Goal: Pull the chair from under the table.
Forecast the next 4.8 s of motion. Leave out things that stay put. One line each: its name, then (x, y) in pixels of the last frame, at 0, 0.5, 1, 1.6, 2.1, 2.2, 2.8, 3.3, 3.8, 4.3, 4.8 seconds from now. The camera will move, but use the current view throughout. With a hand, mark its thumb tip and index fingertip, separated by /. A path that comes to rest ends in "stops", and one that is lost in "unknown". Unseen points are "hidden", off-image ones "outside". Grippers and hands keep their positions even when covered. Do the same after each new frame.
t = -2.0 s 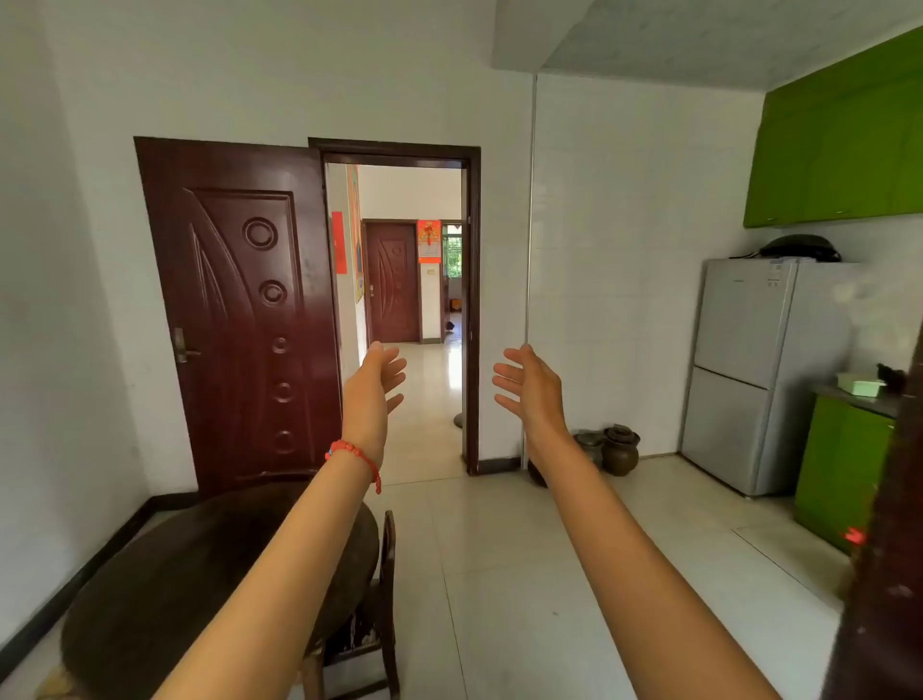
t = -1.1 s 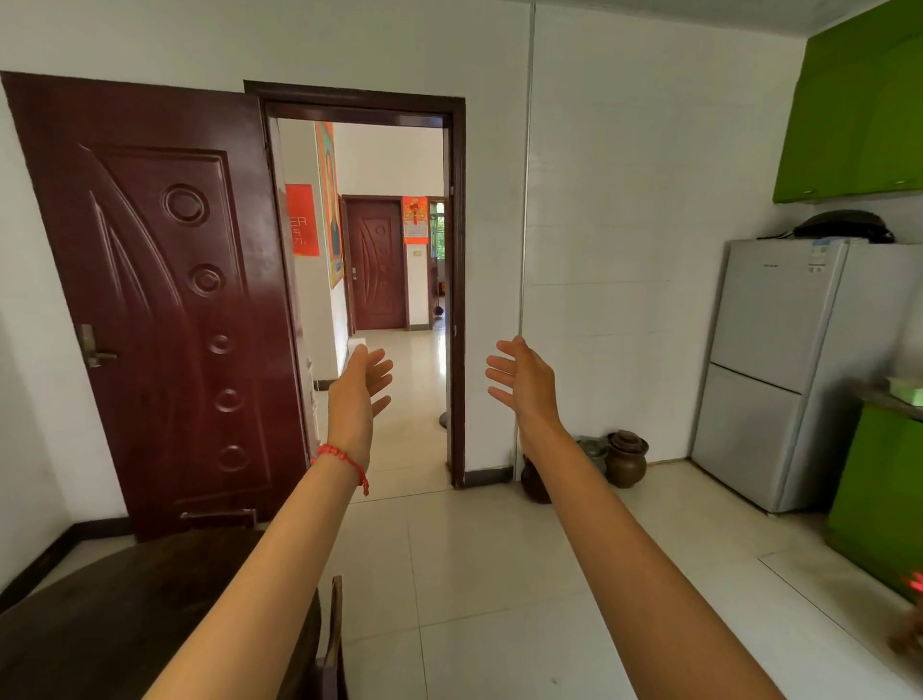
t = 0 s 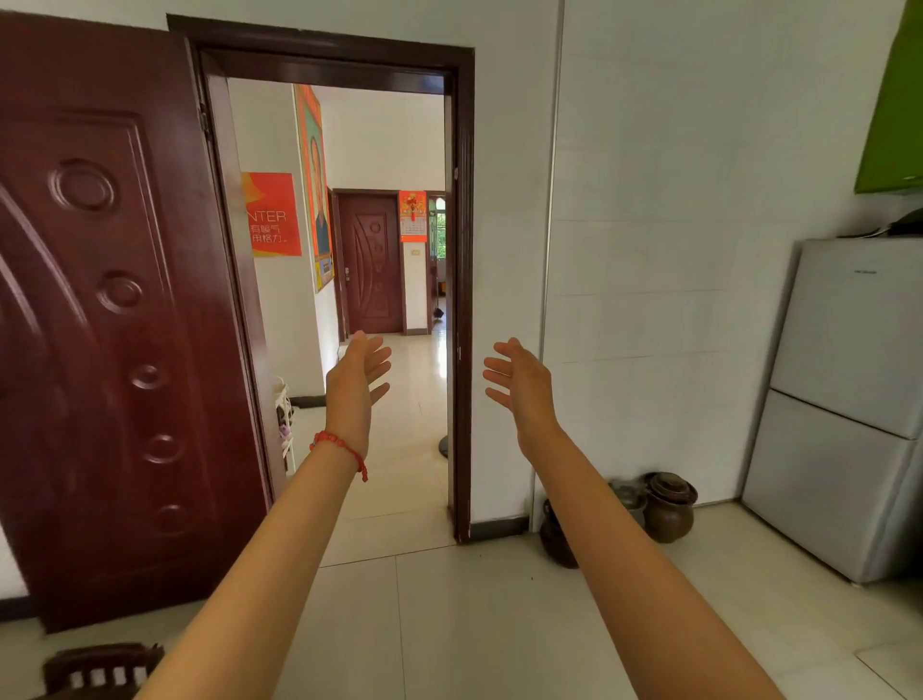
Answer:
left hand: (361, 335)/(381, 337) (397, 310)/(411, 314) (410, 298)/(418, 303) (372, 332)/(376, 338) (337, 352)/(342, 359) (329, 356)/(337, 360) (288, 378)/(289, 387) (245, 415)/(248, 427) (175, 410)/(179, 422) (130, 418)/(132, 430) (83, 443)/(83, 456)
right hand: (507, 342)/(490, 347) (494, 312)/(484, 316) (485, 297)/(476, 302) (431, 327)/(424, 333) (388, 343)/(382, 350) (379, 347)/(373, 354) (326, 363)/(322, 369) (277, 391)/(271, 401) (215, 390)/(209, 401) (166, 398)/(161, 410) (98, 420)/(95, 434)

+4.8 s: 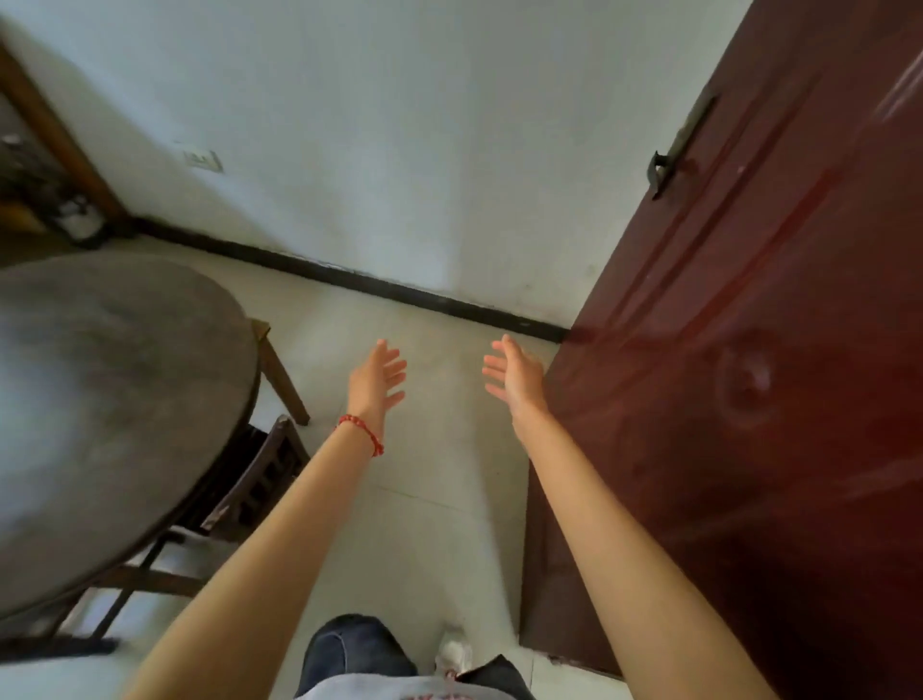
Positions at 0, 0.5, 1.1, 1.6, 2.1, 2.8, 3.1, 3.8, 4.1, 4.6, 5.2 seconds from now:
small dark wooden chair with large chipped patches on the seat: (254, 479) (254, 479) (254, 479) (254, 479) (254, 479) (266, 485) (268, 484) (293, 522) (306, 533) (341, 537) (350, 543)
left hand: (384, 343)/(402, 353) (158, 382)/(196, 387) (26, 389)/(70, 395) (38, 397)/(75, 403) (158, 419)/(171, 435) (254, 493)/(248, 490) (252, 490)/(247, 486) (295, 543)/(295, 532) (311, 561)/(311, 553) (350, 565)/(344, 557) (361, 573)/(346, 568)
right hand: (502, 341)/(488, 351) (285, 326)/(284, 340) (157, 322)/(165, 339) (144, 330)/(152, 346) (178, 431)/(190, 430) (264, 470)/(255, 472) (266, 467)/(256, 469) (311, 509)/(302, 513) (329, 523)/(318, 528) (367, 532)/(352, 534) (379, 558)/(361, 550)

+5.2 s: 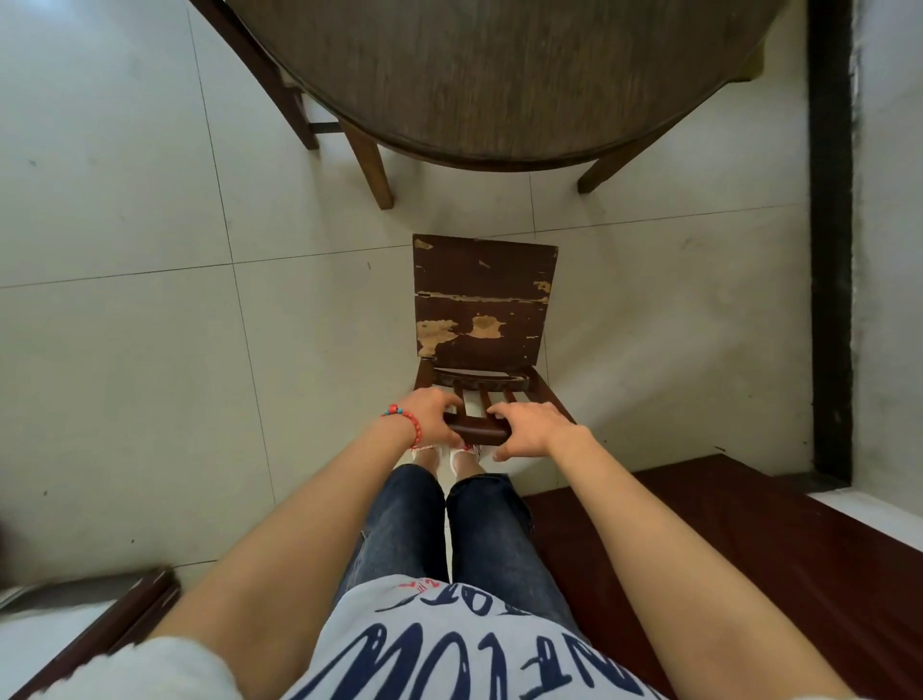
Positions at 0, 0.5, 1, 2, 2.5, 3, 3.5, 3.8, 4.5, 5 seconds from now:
small dark wooden chair with large chipped patches on the seat: (479, 341) (459, 336) stops
small dark wooden chair with a worn stripe across the seat: (267, 75) (267, 75) (267, 75) (267, 75) (267, 75) (267, 75) (267, 75) (267, 75) (267, 75) outside
left hand: (464, 435)/(461, 401) (379, 250)/(383, 256) (104, 133)/(186, 138) outside outside outside outside outside outside outside
right hand: (489, 452)/(485, 408) (506, 246)/(482, 250) (534, 104)/(472, 109) outside outside outside outside outside outside outside

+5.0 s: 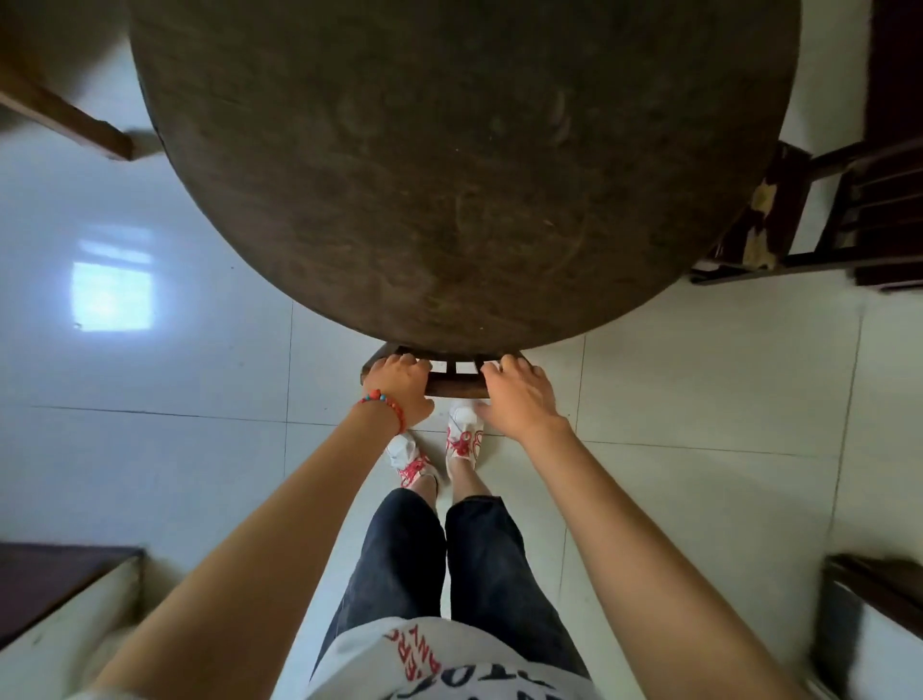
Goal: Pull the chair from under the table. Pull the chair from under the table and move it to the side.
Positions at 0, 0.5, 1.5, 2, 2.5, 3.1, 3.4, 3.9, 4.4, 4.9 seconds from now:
small dark wooden chair with a worn stripe across the seat: (456, 372) (453, 377) (429, 434) (430, 466) (429, 472) (425, 455) stops
left hand: (429, 392)/(428, 365) (430, 385)/(432, 369) (377, 599)/(385, 575) (388, 634)/(392, 606) (388, 657)/(382, 626) (406, 654)/(401, 639) (407, 681)/(421, 616) outside outside outside
right hand: (474, 401)/(485, 369) (486, 394)/(472, 371) (441, 621)/(426, 588) (436, 650)/(426, 611) (427, 669)/(422, 628) (428, 669)/(437, 633) outside/(572, 683) outside outside outside

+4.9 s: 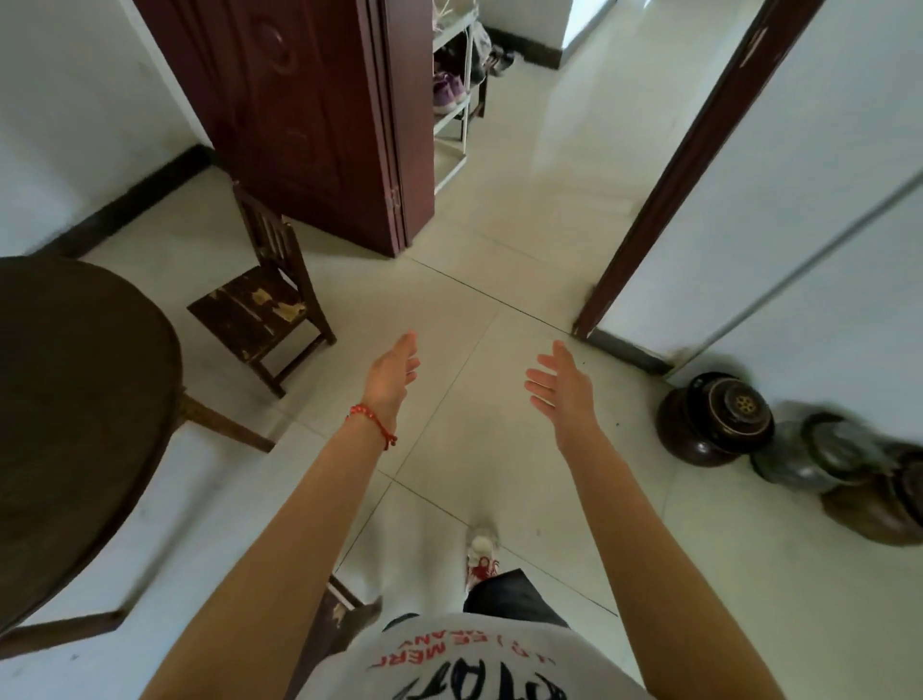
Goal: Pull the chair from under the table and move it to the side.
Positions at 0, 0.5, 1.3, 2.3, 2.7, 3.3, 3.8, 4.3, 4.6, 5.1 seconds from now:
left hand: (413, 332)/(419, 348) (491, 248)/(490, 273) (445, 110)/(448, 138) (329, 58)/(341, 70) (251, 73)/(268, 76) (164, 126)/(190, 150) (157, 178)/(184, 201) (184, 213)/(207, 228) (221, 226)/(222, 238) (281, 213)/(276, 232)
right hand: (552, 345)/(531, 362) (608, 271)/(584, 292) (536, 110)/(523, 130) (388, 26)/(388, 52) (300, 32)/(304, 60) (178, 65)/(195, 94) (126, 128)/(149, 153) (161, 186)/(182, 199) (209, 205)/(219, 220) (265, 204)/(263, 218)

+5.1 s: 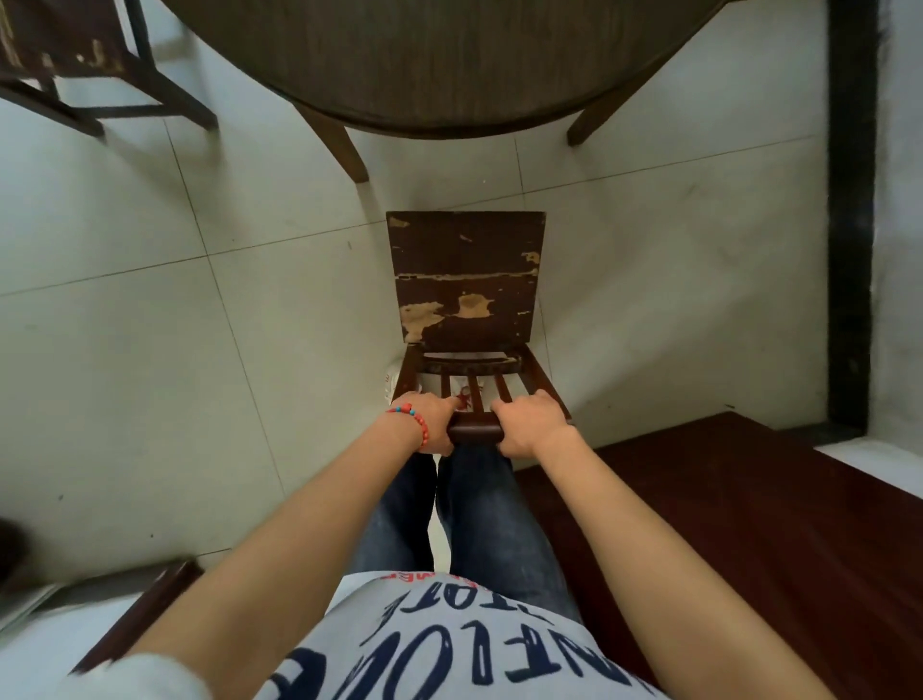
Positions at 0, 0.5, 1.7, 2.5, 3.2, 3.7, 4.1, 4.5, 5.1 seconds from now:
small dark wooden chair with large chipped patches on the seat: (469, 320) (454, 316) (143, 325) outside outside outside outside outside outside
left hand: (449, 444)/(454, 408) (435, 404)/(437, 395) (96, 482)/(106, 457) outside outside outside outside outside outside
right hand: (498, 437)/(496, 412) (490, 403)/(486, 388) (131, 410)/(128, 399) outside outside outside outside outside outside

